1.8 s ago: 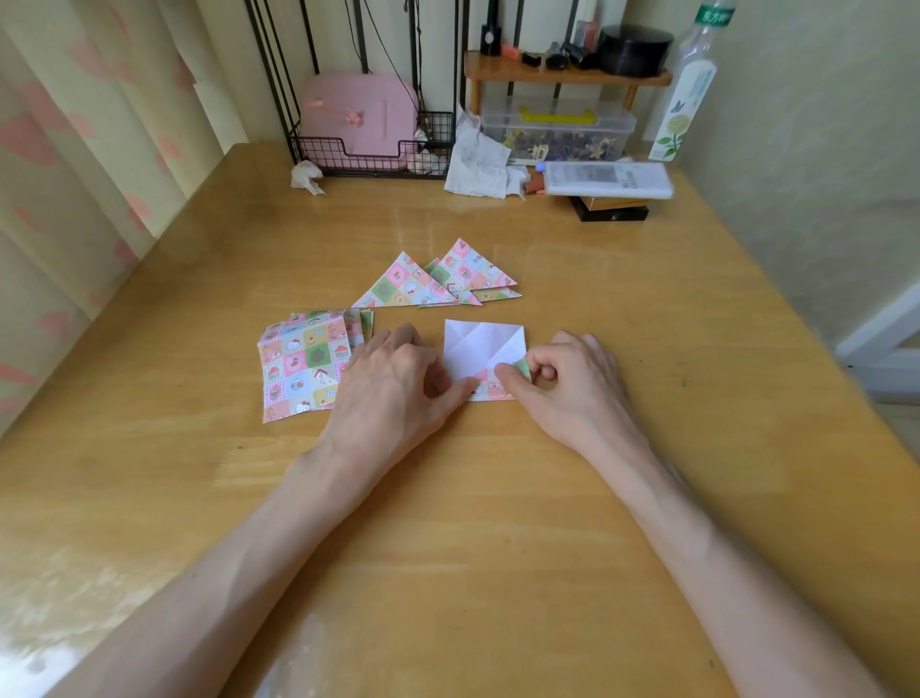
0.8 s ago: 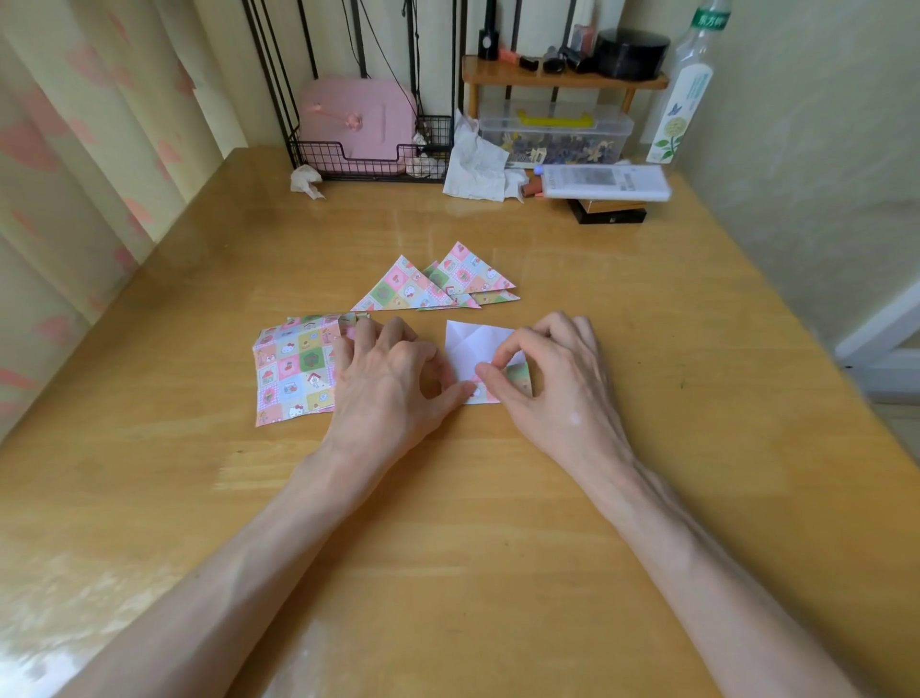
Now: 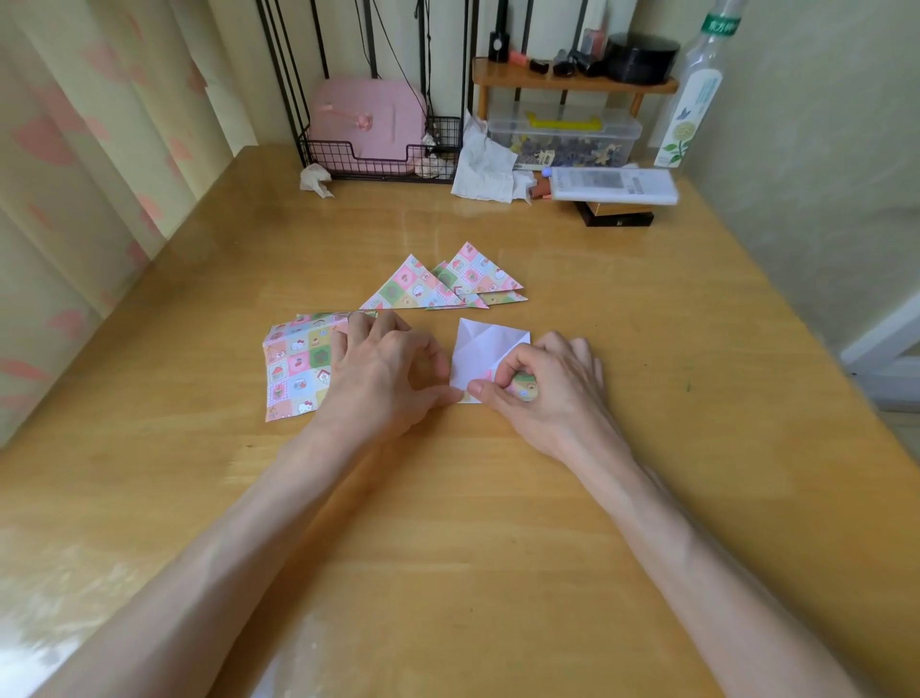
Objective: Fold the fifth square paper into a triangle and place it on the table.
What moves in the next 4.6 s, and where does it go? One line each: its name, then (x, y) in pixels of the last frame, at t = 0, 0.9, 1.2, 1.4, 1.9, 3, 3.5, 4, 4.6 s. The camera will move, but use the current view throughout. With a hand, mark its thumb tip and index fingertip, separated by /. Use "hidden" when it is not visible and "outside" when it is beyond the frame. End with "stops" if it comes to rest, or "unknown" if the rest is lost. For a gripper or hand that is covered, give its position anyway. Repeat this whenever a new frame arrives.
pastel checkered origami paper: (489, 364) (489, 364) (494, 365) (495, 365) (495, 365) (507, 378) (506, 384) (496, 386) (494, 394)
left hand: (465, 386)/(439, 370) (478, 388)/(440, 363) (474, 388)/(437, 358) (481, 383)/(447, 343) (485, 385)/(442, 343) (482, 383)/(471, 373) (527, 429)/(499, 376) (522, 425)/(502, 383) (497, 414)/(479, 418)
right hand: (469, 382)/(499, 388) (467, 382)/(500, 390) (479, 380)/(521, 357) (481, 379)/(519, 334) (494, 380)/(536, 321) (510, 365)/(514, 333) (528, 372)/(524, 328) (533, 380)/(524, 366) (528, 403)/(530, 410)

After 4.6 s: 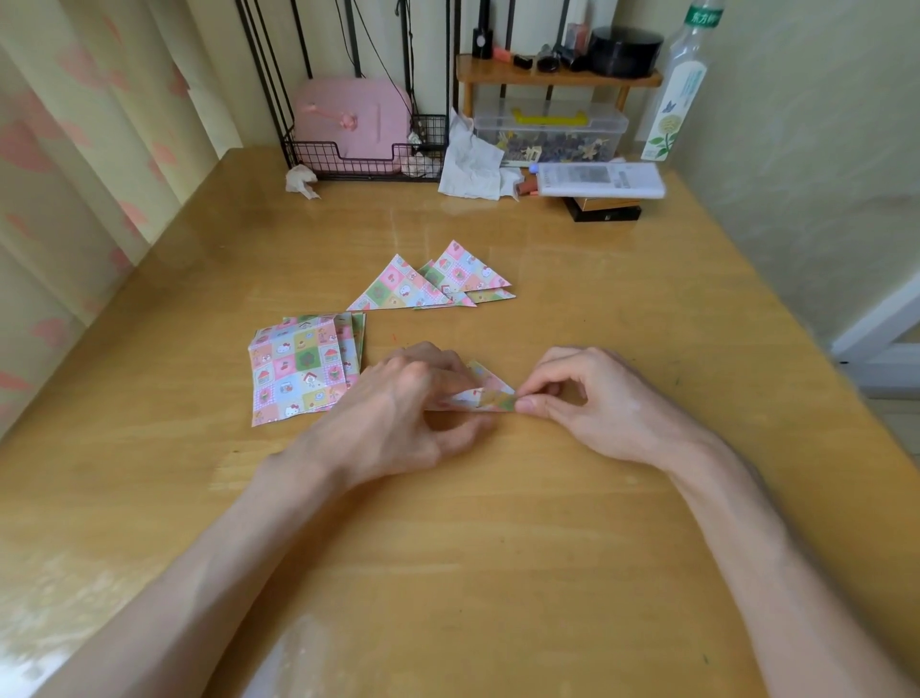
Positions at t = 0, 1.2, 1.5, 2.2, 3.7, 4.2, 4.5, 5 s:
left hand: (485, 412)/(467, 417) (469, 375)/(472, 379) (470, 375)/(475, 374) (472, 378)/(470, 378) (450, 390)/(461, 373) (443, 399)/(455, 381) (443, 401)/(454, 383) (454, 399)/(453, 384)
right hand: (516, 401)/(518, 408) (501, 384)/(481, 369) (501, 383)/(481, 368) (480, 378)/(485, 375) (465, 392)/(498, 384) (453, 401)/(496, 382) (445, 405)/(495, 380) (443, 399)/(492, 371)

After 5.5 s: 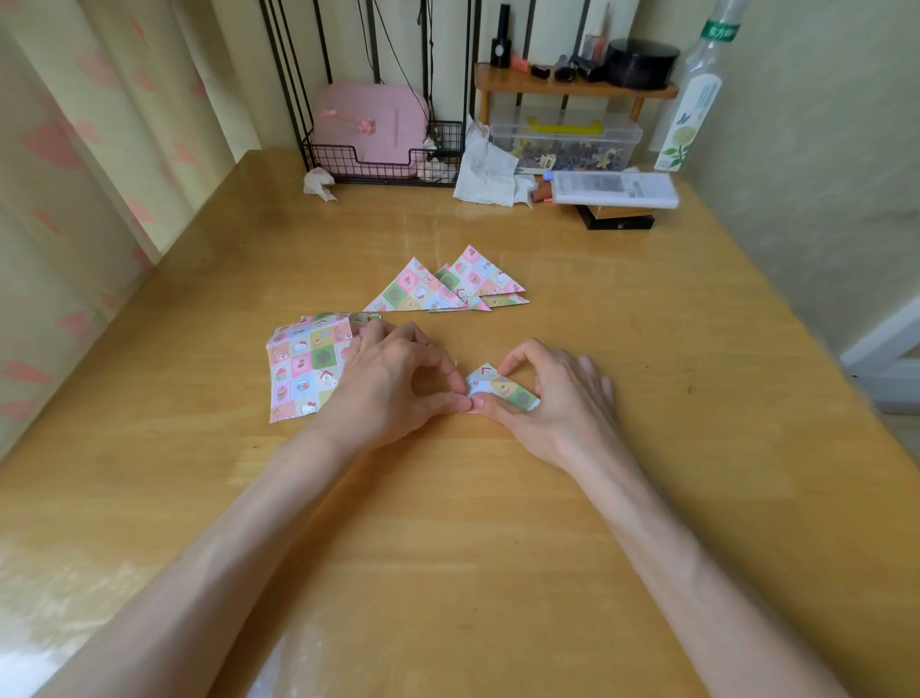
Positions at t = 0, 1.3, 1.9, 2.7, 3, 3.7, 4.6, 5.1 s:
pastel checkered origami paper: (493, 390) (491, 388) (466, 393) (473, 397) (477, 393) (466, 363) stops
left hand: (478, 401)/(468, 385) (460, 403)/(439, 373) (483, 374)/(476, 372) (482, 348)/(476, 370) (479, 341)/(473, 366) (475, 332)/(445, 369) (473, 324)/(449, 364) (474, 322)/(454, 362)
right hand: (469, 395)/(508, 372) (480, 388)/(503, 369) (473, 390)/(491, 368) (485, 370)/(494, 370) (483, 364)/(489, 367) (495, 351)/(491, 357) (511, 344)/(503, 370) (499, 349)/(499, 370)

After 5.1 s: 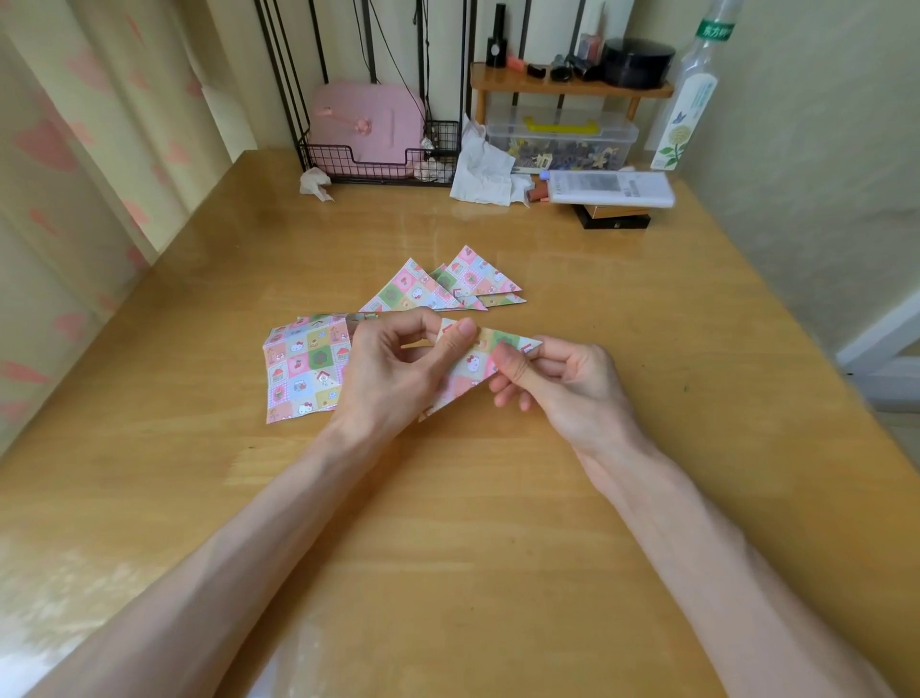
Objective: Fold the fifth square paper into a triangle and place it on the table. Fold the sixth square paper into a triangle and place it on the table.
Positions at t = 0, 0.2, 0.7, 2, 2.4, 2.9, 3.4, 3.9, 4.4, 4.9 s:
pastel checkered origami paper: (469, 360) (466, 361) (469, 349) (465, 324) (477, 353) (476, 363) (464, 357) (469, 297) (469, 292) (466, 285)
left hand: (470, 322)/(451, 362) (471, 321)/(455, 361) (465, 314)/(456, 354) (445, 306)/(445, 341) (469, 318)/(464, 355) (476, 327)/(466, 363) (466, 322)/(452, 357) (406, 281)/(418, 286) (352, 274)/(366, 264) (317, 269)/(335, 256)
right hand: (495, 348)/(495, 369) (488, 344)/(481, 375) (469, 358)/(469, 383) (441, 385)/(453, 412) (491, 340)/(507, 390) (524, 320)/(530, 377) (508, 334)/(518, 366) (520, 303)/(518, 304) (494, 298)/(484, 293) (469, 299)/(473, 289)

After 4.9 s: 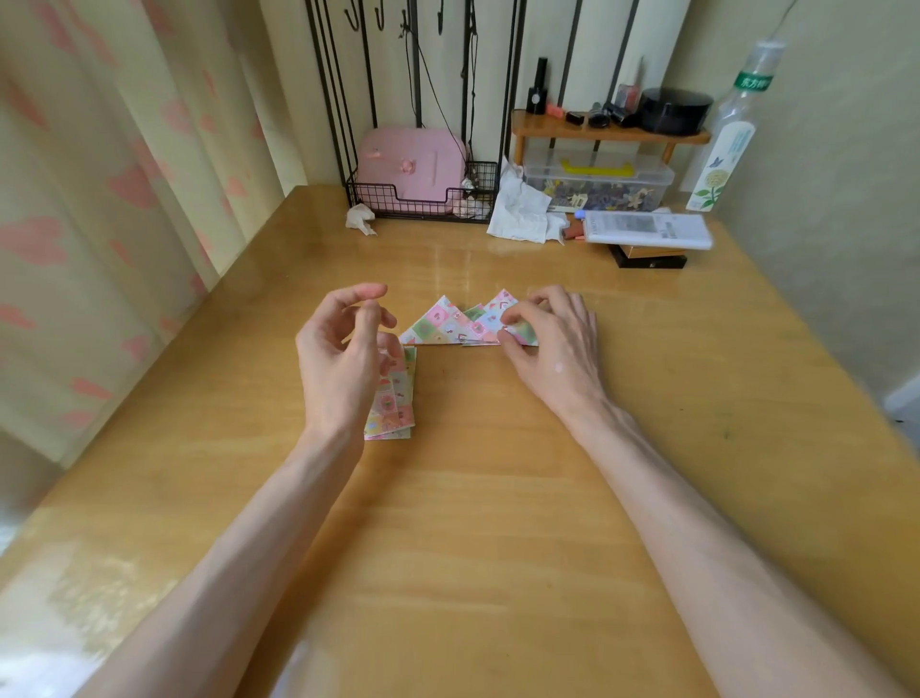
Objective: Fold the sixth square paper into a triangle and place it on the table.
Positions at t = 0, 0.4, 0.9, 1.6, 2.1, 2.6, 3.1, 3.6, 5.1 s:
pastel checkered origami paper: (382, 397) (382, 397) (350, 395) (535, 403) (544, 416) (553, 423) (550, 422) (542, 426) (531, 424)
left hand: (367, 306)/(384, 294) (318, 300)/(341, 283) (316, 306)/(340, 293) (501, 441)/(518, 379) (493, 437)/(489, 437) (502, 458)/(517, 449) (509, 452)/(529, 450) (525, 446)/(501, 454) (510, 423)/(459, 440)
right hand: (506, 335)/(510, 326) (417, 359)/(426, 361) (373, 356)/(380, 361) (562, 428)/(555, 434) (566, 457)/(557, 441) (592, 451)/(576, 422) (579, 451)/(573, 436) (559, 447)/(572, 462) (530, 406)/(549, 413)

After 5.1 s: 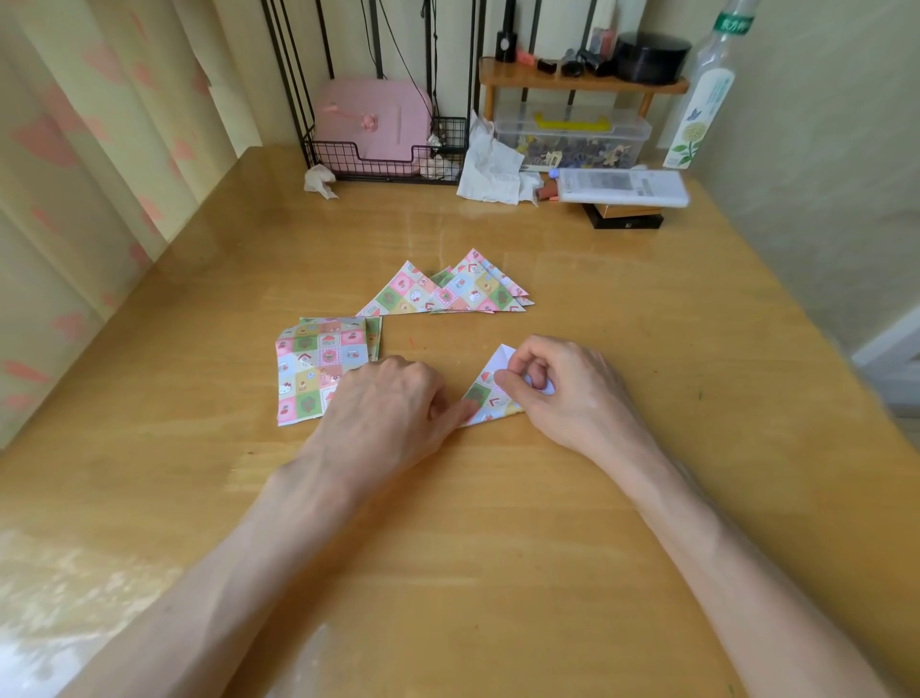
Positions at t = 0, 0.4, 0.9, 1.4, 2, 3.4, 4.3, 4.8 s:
left hand: (479, 392)/(425, 411) (480, 393)/(427, 407) (480, 395)/(424, 402) (481, 393)/(424, 407) (482, 394)/(423, 409) (464, 417)/(468, 406) (484, 412)/(469, 405) (466, 423)/(476, 406)
right hand: (501, 373)/(520, 380) (501, 373)/(520, 379) (504, 371)/(520, 378) (499, 382)/(495, 383) (496, 391)/(494, 384) (497, 385)/(501, 385) (483, 392)/(503, 384) (481, 394)/(504, 385)

